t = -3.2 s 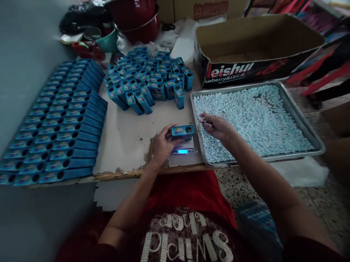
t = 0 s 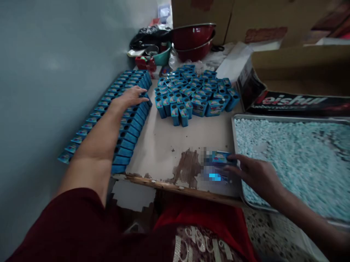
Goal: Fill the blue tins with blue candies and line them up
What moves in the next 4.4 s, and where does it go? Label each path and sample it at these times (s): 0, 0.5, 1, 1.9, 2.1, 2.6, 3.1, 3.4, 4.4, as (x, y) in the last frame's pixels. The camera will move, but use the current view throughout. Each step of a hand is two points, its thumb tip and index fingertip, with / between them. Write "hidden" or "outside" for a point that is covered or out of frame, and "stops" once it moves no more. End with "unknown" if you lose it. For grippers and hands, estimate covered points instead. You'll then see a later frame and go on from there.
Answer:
right hand: (230, 160)/(230, 159) (265, 163)/(260, 160) unknown

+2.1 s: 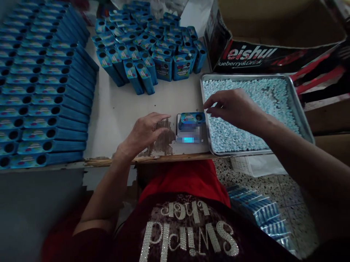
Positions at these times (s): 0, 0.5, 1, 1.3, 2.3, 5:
blue candy tin: (145, 77) (145, 77) (145, 77) (145, 77) (145, 77) (169, 97)
left hand: (166, 127)/(171, 117) (166, 127)/(172, 118) (172, 124)/(177, 115) stops
right hand: (208, 109)/(204, 110) (223, 123)/(221, 121) (222, 119)/(226, 118) (208, 115)/(210, 114) (216, 97)/(222, 101) (178, 101)/(181, 101)

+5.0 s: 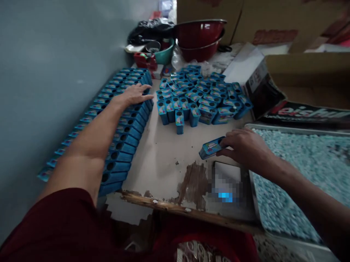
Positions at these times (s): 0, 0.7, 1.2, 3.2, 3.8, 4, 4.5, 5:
blue candy tin: (212, 148) (234, 182) (234, 182) (252, 168) (273, 179) (256, 170) (236, 180) (239, 182)
right hand: (220, 152)/(223, 152) (272, 189)/(276, 173) (280, 185)/(281, 184) (306, 163)/(273, 162) (279, 166)/(275, 172) (271, 173)/(269, 170) (286, 180)/(277, 180) (291, 192)/(283, 183)

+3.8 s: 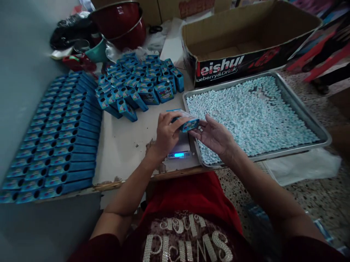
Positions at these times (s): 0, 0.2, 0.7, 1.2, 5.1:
blue candy tin: (185, 122) (176, 122) (174, 137) (173, 137) hidden
left hand: (182, 121)/(190, 118) (178, 125)/(172, 118) (178, 142)/(172, 130) (140, 141)/(132, 133) (158, 148)/(159, 129)
right hand: (203, 114)/(197, 119) (200, 122)/(197, 120) (203, 121)/(204, 125) (209, 129)/(212, 127) (206, 138)/(213, 136)

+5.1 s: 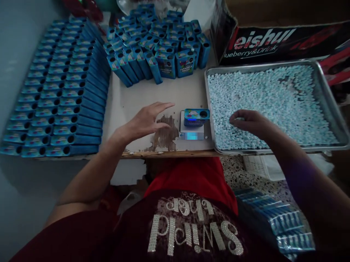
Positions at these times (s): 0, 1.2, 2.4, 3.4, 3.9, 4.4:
left hand: (172, 125)/(176, 105) (169, 127)/(171, 112) (205, 114)/(208, 110) (168, 103)/(162, 99) (179, 112)/(173, 102) (177, 116)/(174, 106)
right hand: (226, 122)/(231, 121) (207, 109)/(211, 108) (231, 118)/(232, 114) (234, 118)/(235, 116) (209, 101)/(207, 102) (221, 111)/(217, 107)

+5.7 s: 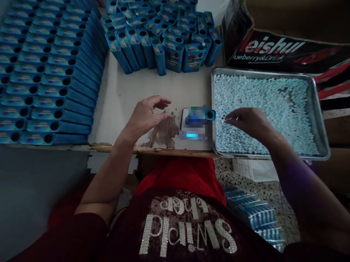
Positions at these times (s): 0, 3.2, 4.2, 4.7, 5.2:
blue candy tin: (201, 116) (197, 101) hidden hidden hidden
left hand: (174, 116)/(173, 104) (209, 104)/(202, 114) unknown
right hand: (224, 121)/(224, 122) (227, 104)/(222, 104) (231, 97)/(227, 100) (224, 115)/(228, 111) (224, 133)/(224, 123)

